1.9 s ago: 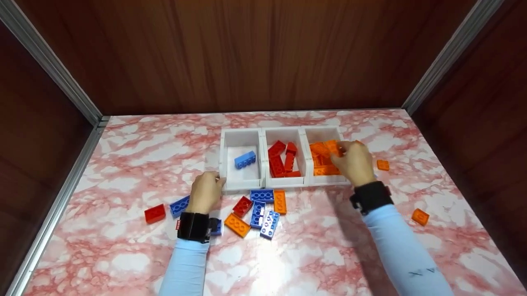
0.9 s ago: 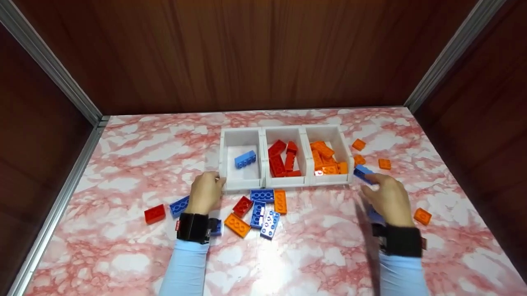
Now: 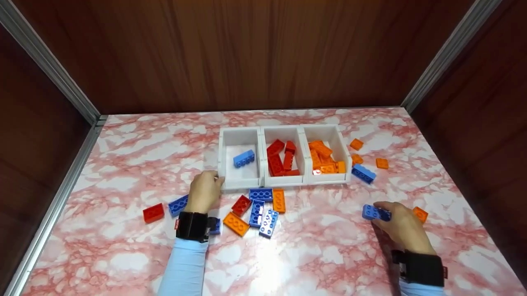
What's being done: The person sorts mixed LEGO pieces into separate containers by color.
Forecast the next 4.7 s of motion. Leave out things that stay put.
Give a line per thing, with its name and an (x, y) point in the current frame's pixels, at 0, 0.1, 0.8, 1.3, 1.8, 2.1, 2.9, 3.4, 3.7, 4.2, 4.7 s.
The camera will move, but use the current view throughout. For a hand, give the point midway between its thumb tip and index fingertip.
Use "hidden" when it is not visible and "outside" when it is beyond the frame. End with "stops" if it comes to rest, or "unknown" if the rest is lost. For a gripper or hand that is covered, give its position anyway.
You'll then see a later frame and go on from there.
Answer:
light blue brick: (376, 213) (374, 212) (302, 178) (248, 163) (243, 174) stops
small red brick: (241, 206) (241, 206) (241, 206) (241, 206) (241, 206) (241, 206) (241, 206) (241, 206) (244, 203) (244, 206) (255, 170)
left hand: (228, 177) (228, 177) (228, 177) (229, 176) (228, 177) (228, 176) (228, 177) (237, 182) (250, 197) (245, 210) (260, 175)
right hand: (376, 210) (376, 210) (306, 176) (256, 160) (249, 164) (273, 157) (353, 158) stops

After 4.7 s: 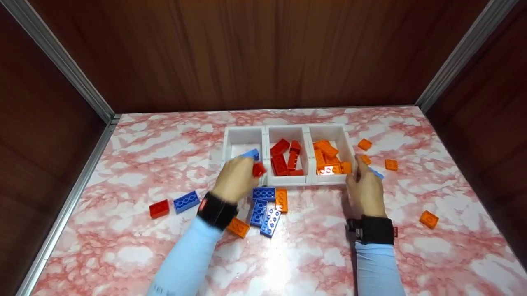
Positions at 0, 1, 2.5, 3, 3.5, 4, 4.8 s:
small red brick: (258, 169) (290, 143) (285, 142) stops
dark blue brick: (186, 201) (186, 201) (190, 201) (197, 167) (239, 139) (248, 147) (243, 149)
left hand: (261, 174) (287, 138) (190, 199) (202, 166) (237, 137) (247, 135) (217, 147)

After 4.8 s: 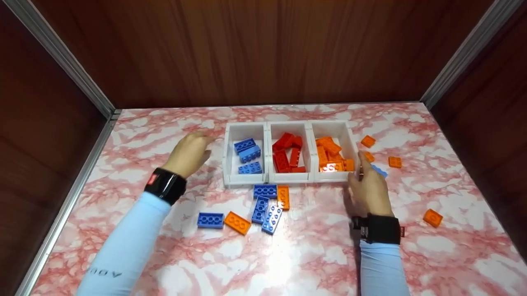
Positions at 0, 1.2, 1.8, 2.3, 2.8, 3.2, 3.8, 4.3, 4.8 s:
small red brick: hidden (164, 202) (232, 174) (288, 156) (300, 155) stops
left hand: (218, 143) (172, 199) (243, 173) (292, 153) (305, 149) (298, 147) (258, 175) (217, 200) (213, 216)

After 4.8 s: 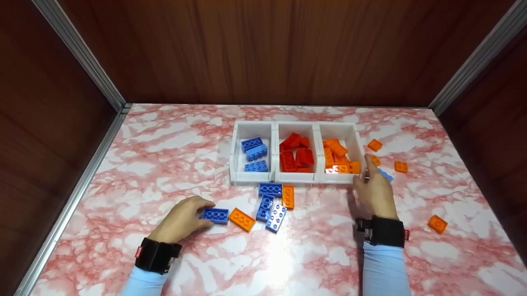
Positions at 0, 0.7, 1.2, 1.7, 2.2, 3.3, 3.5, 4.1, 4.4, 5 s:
dark blue brick: (215, 215) (219, 195) (242, 154) (254, 138) stops
dark blue brick: (264, 208) (264, 208) (264, 208) (264, 208) (264, 208) (264, 208) (265, 208) (266, 209) (267, 205) (259, 192)
left hand: (218, 212) (223, 194) (245, 153) (256, 136) (245, 135) (270, 202) (273, 205) (276, 212) (276, 212) (270, 194)

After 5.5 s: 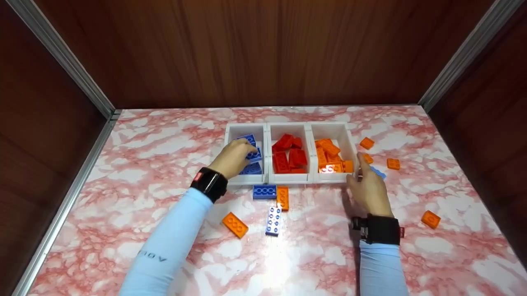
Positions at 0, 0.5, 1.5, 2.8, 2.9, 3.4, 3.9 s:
long orange brick: (235, 224) (235, 224) (235, 228) (330, 148) (335, 148) (335, 154) (335, 154)
left hand: (258, 154) (257, 158) (240, 229) (330, 146) (334, 145) (326, 142) (279, 153)

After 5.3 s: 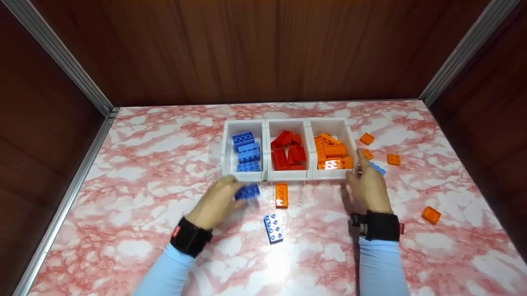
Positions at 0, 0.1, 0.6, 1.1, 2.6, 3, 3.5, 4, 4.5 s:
dark blue brick: (247, 192) (245, 179) (251, 160) stops
light blue brick: (273, 228) (273, 228) (273, 228) (273, 228) (261, 191) (240, 137) (238, 147) (233, 154) (233, 154)
left hand: (253, 193) (251, 180) (253, 159) (255, 172) (274, 187) (253, 134) (246, 135) (234, 138) (230, 149)

